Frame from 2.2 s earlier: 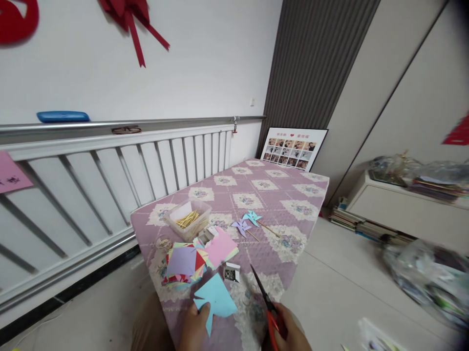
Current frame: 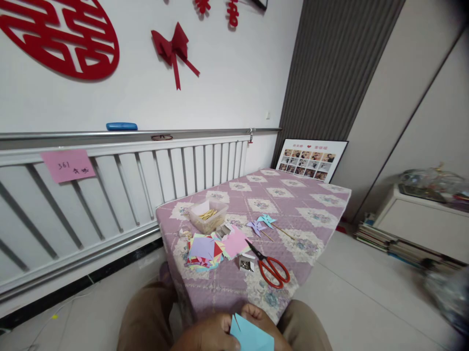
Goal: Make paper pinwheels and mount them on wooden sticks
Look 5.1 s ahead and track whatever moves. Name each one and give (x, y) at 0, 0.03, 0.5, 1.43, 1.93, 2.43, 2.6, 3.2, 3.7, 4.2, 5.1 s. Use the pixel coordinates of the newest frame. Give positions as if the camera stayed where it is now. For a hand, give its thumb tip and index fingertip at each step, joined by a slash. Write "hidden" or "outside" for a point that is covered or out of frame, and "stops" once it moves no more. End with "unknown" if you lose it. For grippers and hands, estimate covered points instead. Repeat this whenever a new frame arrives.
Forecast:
light blue pinwheel paper: (251, 337) (251, 337) (245, 325) (231, 297) (234, 288) stops
left hand: (241, 350)/(246, 343) (239, 350)/(243, 343) (234, 328)/(240, 321) (225, 292)/(226, 291) (218, 282)/(227, 282) (229, 282)/(230, 281) (229, 281)/(229, 281) (231, 283)/(230, 280) (234, 286)/(230, 282) stops

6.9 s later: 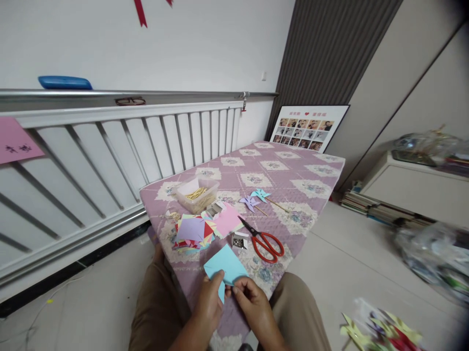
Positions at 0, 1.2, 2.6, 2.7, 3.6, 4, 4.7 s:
light blue pinwheel paper: (225, 268) (226, 270) (228, 285) (229, 287) (232, 284) (229, 281) (219, 271)
right hand: (233, 286)/(234, 291) (234, 278)/(236, 289) (235, 285)/(228, 282) (231, 289)/(226, 284) (234, 284)/(230, 281) (230, 284)/(225, 280) (239, 302)/(238, 289)

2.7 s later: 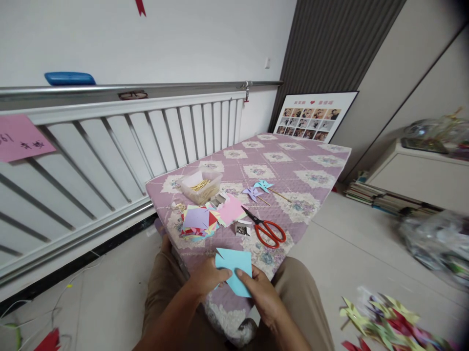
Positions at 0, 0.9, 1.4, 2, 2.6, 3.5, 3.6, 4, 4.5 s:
light blue pinwheel paper: (234, 268) (237, 265) (234, 263) (225, 254) (231, 262) (234, 265) (234, 265) (232, 264) (238, 274)
left hand: (229, 273)/(227, 270) (231, 272)/(231, 271) (235, 264)/(235, 264) (227, 251)/(226, 248) (234, 262)/(234, 261) (239, 267)/(236, 270) (238, 267)/(236, 271) (235, 265)/(235, 272) (229, 275)/(225, 283)
right hand: (236, 268)/(232, 266) (239, 265)/(235, 263) (235, 265)/(231, 262) (244, 281)/(243, 269) (239, 283)/(235, 277) (242, 274)/(243, 284) (242, 273)/(244, 284) (241, 274)/(243, 281) (241, 270)/(238, 265)

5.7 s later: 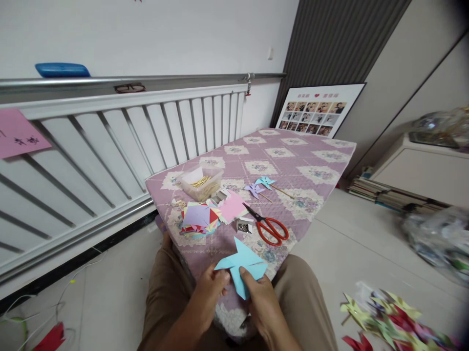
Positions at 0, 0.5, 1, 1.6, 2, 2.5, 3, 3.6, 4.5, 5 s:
light blue pinwheel paper: (241, 264) (238, 263) (233, 260) (228, 260) (231, 260) (232, 261) (232, 262) (224, 262) (232, 277) (231, 275)
left hand: (229, 271)/(229, 265) (234, 265)/(232, 264) (232, 260)/(229, 260) (227, 258)/(225, 258) (231, 263)/(228, 265) (232, 264)/(229, 267) (228, 264)/(227, 277) (219, 261)/(220, 271) (223, 276)/(223, 281) (227, 277)/(228, 277)
right hand: (239, 265)/(237, 266) (236, 266)/(231, 265) (239, 266)/(235, 262) (236, 287)/(229, 273) (237, 275)/(235, 284) (237, 271)/(240, 282) (237, 271)/(240, 283) (247, 276)/(246, 277) (229, 278)/(229, 278) (229, 275)/(231, 278)

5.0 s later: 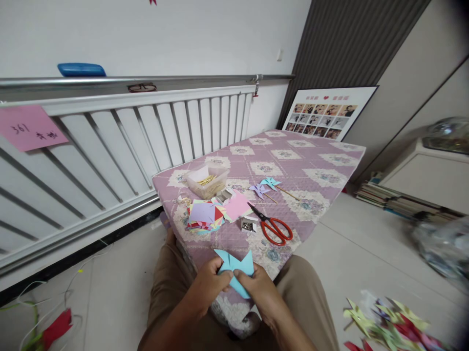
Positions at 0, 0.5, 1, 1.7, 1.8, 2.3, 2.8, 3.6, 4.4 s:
light blue pinwheel paper: (236, 270) (235, 270) (235, 274) (236, 276) (236, 277) (235, 276) (235, 269) (235, 267) (230, 245)
left hand: (232, 272)/(233, 272) (229, 268)/(230, 268) (228, 273)/(231, 270) (232, 281)/(237, 279) (232, 280)/(237, 279) (231, 279)/(235, 277) (230, 275)/(235, 273) (231, 273)/(233, 269) (229, 242)/(228, 245)
right hand: (234, 270)/(236, 274) (248, 259)/(246, 258) (252, 291)/(242, 281) (244, 279)/(249, 290) (243, 277)/(248, 289) (242, 273)/(248, 283) (238, 268)/(247, 240) (237, 267)/(244, 239) (258, 237)/(255, 240)

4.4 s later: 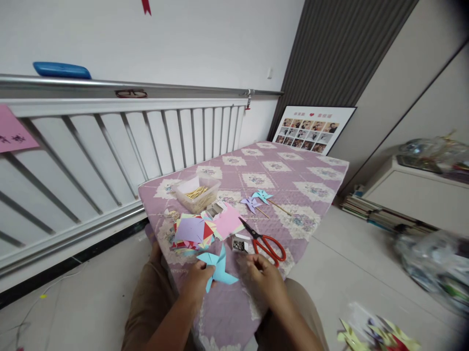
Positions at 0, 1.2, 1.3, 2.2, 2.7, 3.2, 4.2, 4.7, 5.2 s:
light blue pinwheel paper: (218, 268) (214, 261) (214, 260) (217, 266) (222, 271) (231, 268) stops
left hand: (217, 265)/(216, 269) (214, 260)/(214, 256) (214, 260)/(214, 257) (214, 264)/(216, 265) (221, 270)/(221, 273) (229, 273)/(229, 277) (233, 274)/(229, 281) stops

